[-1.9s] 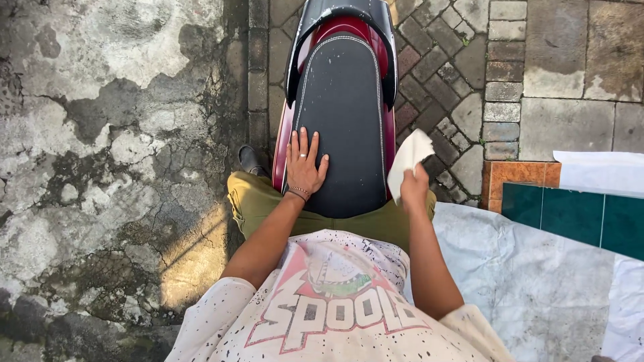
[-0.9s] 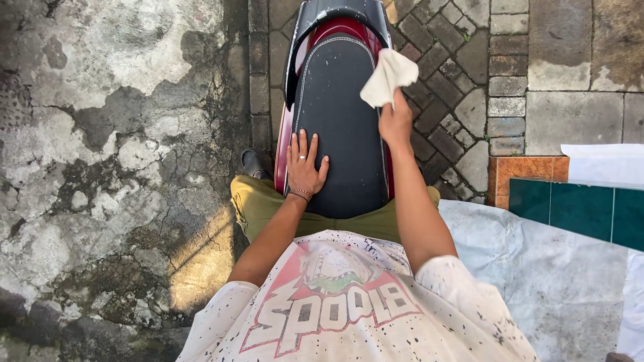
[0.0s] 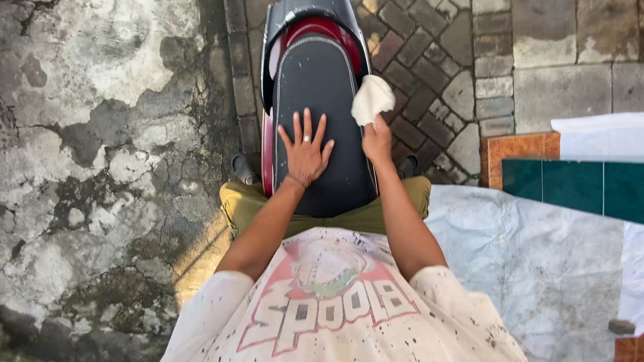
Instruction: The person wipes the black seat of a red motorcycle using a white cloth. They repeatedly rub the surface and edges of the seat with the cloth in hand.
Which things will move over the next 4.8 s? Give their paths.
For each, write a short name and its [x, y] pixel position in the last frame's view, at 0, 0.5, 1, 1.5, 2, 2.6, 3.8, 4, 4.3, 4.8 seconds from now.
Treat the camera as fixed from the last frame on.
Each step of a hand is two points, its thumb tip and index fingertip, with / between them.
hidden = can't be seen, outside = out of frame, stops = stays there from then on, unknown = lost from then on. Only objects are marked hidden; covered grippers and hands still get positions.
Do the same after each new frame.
white cloth: [372, 100] [376, 151] [360, 132] [326, 63] [343, 193] [306, 126] [299, 169] [280, 156] [259, 36] [283, 145]
left hand: [331, 139]/[325, 114] [333, 141]/[324, 115] [328, 142]/[323, 116] [329, 147]/[325, 120] [299, 159]/[294, 140] [300, 125]/[299, 116] [302, 190]/[306, 174] [270, 172]/[273, 167] [273, 63]/[268, 38] [281, 166]/[285, 149]
right hand: [367, 124]/[372, 109] [381, 167]/[381, 157] [364, 153]/[366, 135] [333, 87]/[336, 67] [345, 204]/[334, 186] [311, 111]/[317, 116] [326, 105]/[334, 84] stops

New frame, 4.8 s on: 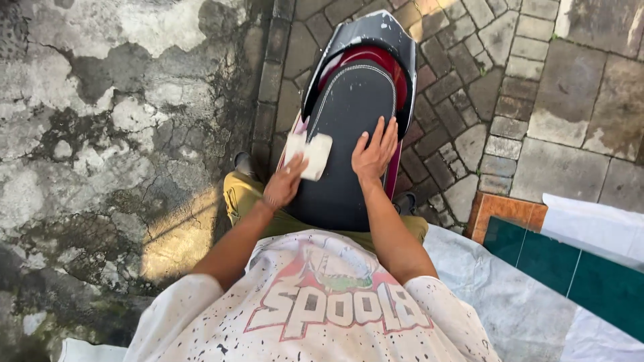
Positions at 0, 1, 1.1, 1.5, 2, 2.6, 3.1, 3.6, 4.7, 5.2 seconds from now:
white cloth: [308, 155] [294, 160] [287, 181] [312, 107] [313, 133] [298, 140] [292, 178] [321, 163] [396, 162] [337, 205]
left hand: [299, 174]/[309, 159] [292, 179]/[294, 179] [286, 196]/[287, 196] [312, 126]/[313, 111] [306, 150]/[311, 135] [302, 158]/[301, 149] [290, 198]/[292, 187] [321, 189]/[331, 175] [328, 159]/[327, 138] [315, 160]/[320, 141]
right hand: [365, 132]/[381, 115] [357, 135]/[363, 120] [356, 135]/[362, 120] [357, 136]/[364, 122] [359, 137]/[365, 121] [342, 151]/[346, 134] [319, 172]/[325, 150] [364, 177]/[373, 160] [383, 152]/[400, 166] [334, 211]/[323, 193]

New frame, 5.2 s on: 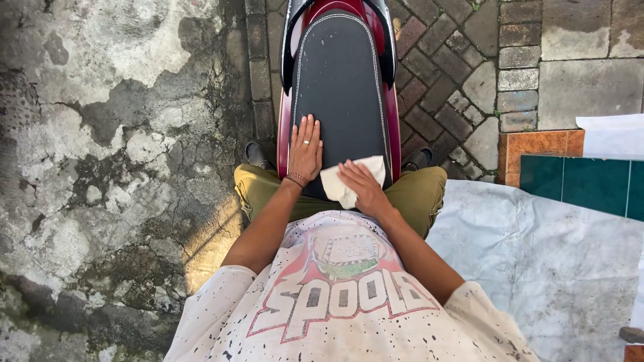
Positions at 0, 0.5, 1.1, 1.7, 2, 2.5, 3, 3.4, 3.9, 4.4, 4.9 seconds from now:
white cloth: [351, 179] [396, 81] [413, 125] [393, 164] [375, 90] [375, 177] [368, 93] [379, 165] [344, 88] [332, 159] [315, 89]
left hand: [320, 140]/[319, 120] [342, 130]/[339, 105] [348, 125]/[344, 100] [347, 129]/[344, 104] [341, 125]/[343, 102] [336, 123]/[336, 102] [344, 140]/[313, 115] [350, 176]/[317, 135] [347, 163]/[309, 139] [328, 156]/[328, 162] [324, 106]/[320, 81]
right hand: [350, 186]/[335, 171] [386, 91]/[396, 91] [411, 125]/[412, 136] [391, 170]/[395, 171] [377, 99]/[381, 83] [372, 187]/[379, 181] [362, 107]/[352, 83] [382, 175]/[376, 163] [344, 110]/[321, 86] [323, 155]/[329, 147] [329, 127]/[330, 106]

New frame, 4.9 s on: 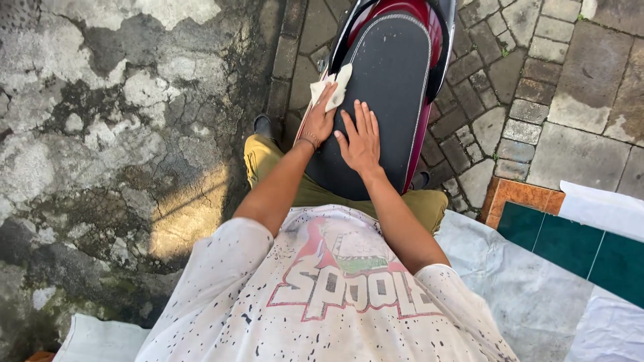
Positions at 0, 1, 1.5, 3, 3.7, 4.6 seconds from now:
white cloth: [330, 88] [330, 131] [341, 165] [445, 68] [412, 125] [426, 91]
left hand: [334, 107]/[337, 82] [321, 155]/[336, 130] [325, 156]/[337, 165] [354, 110]/[352, 86] [353, 127]/[348, 100] [350, 139]/[340, 111]
right hand: [335, 129]/[342, 109] [345, 145]/[345, 128] [364, 174]/[366, 149] [426, 82]/[418, 96] [411, 143]/[416, 124] [427, 107]/[423, 97]

